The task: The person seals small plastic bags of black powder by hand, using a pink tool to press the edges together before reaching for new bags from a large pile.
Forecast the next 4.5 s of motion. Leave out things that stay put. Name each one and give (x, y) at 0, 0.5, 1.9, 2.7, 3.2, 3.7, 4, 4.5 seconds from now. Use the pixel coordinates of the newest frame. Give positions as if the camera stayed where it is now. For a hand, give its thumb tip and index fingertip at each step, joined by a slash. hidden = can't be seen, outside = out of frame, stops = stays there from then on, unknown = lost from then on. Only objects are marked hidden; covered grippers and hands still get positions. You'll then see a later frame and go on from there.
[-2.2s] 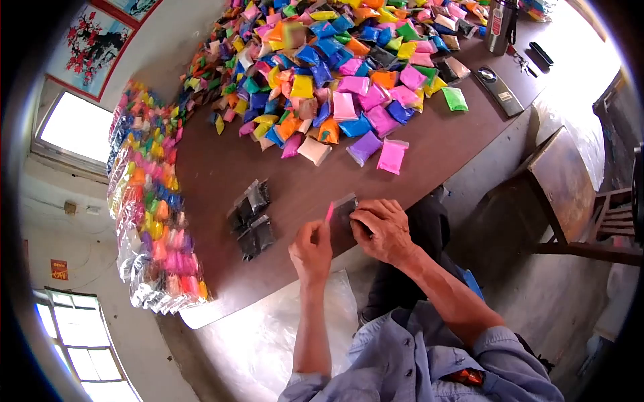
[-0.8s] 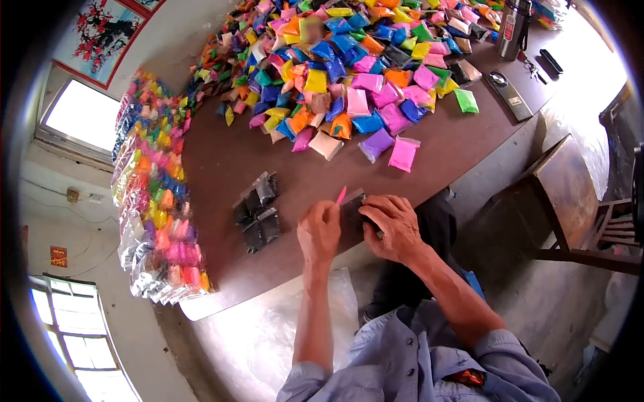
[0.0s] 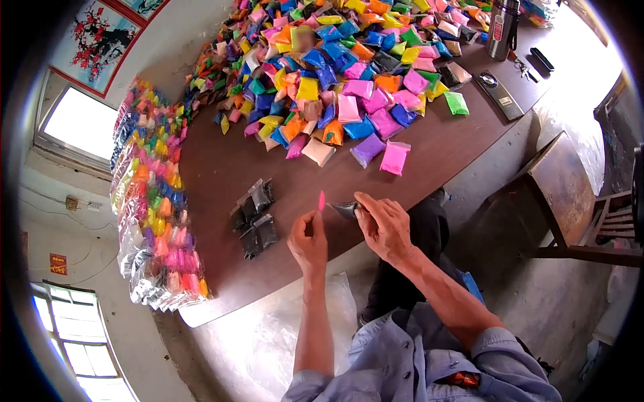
pink plastic tool: (322, 202) (338, 193) (341, 205) (353, 210) (338, 215) (327, 213) (320, 218) (226, 260)
left hand: (318, 214)/(315, 214) (336, 206)/(332, 207) (335, 215)/(332, 217) (343, 220)/(339, 221) (335, 230)/(332, 228) (329, 225)/(326, 228) (320, 229)/(318, 232) (229, 268)/(230, 270)
right hand: (359, 212)/(361, 197) (373, 213)/(375, 200) (370, 222)/(365, 207) (367, 218)/(364, 207) (367, 204)/(362, 195) (361, 204)/(355, 198) (359, 204)/(354, 196) (340, 229)/(332, 211)

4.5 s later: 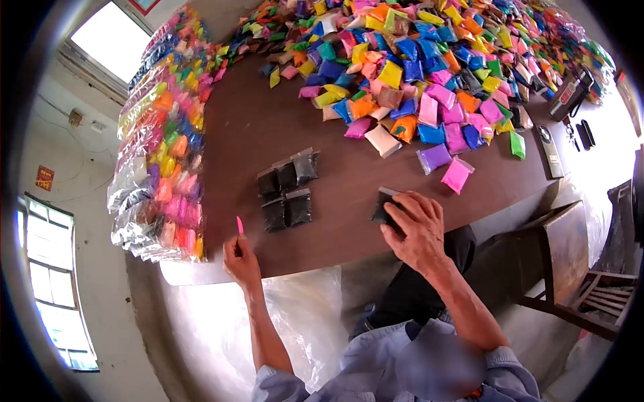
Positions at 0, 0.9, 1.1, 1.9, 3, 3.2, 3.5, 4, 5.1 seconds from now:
small bag of black powder: (386, 207) (320, 200) stops
small bag of black powder: (469, 82) (469, 82) (469, 82) (469, 82) (469, 82) (469, 80) (467, 81) (433, 193) (390, 200)
left hand: (242, 236)/(241, 239) (239, 238)/(239, 237) (239, 238)/(239, 237) (240, 237)/(239, 239) (240, 240)/(239, 240) (244, 234)/(243, 232) (241, 239)/(240, 239) (233, 243)/(235, 245) (389, 206)/(382, 205)
right hand: (389, 228)/(391, 209) (330, 212)/(326, 197) (331, 214)/(328, 192) (354, 219)/(351, 204) (467, 121)/(468, 113) (475, 82)/(479, 77) (470, 80)/(478, 77) (430, 200)/(433, 188) (408, 212)/(411, 187)

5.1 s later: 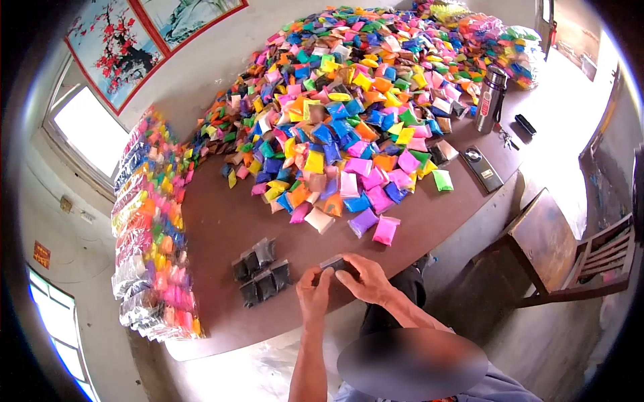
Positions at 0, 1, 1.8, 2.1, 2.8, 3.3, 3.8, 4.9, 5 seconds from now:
small bag of black powder: (335, 265) (336, 266) (347, 250) (350, 251) (352, 245) (350, 247) (346, 250) (355, 266) (356, 268)
left hand: (329, 271)/(327, 271) (336, 269)/(336, 265) (346, 257)/(348, 258) (352, 255)/(352, 256) (355, 259)/(353, 260) (349, 258)/(349, 258) (339, 259)/(336, 259) (345, 259)/(348, 258) (347, 258)/(349, 257)
right hand: (344, 272)/(342, 253) (345, 268)/(344, 263) (357, 254)/(358, 251) (360, 255)/(358, 249) (362, 251)/(360, 246) (362, 251)/(360, 247) (363, 250)/(361, 246) (356, 256)/(357, 255) (360, 254)/(361, 252)

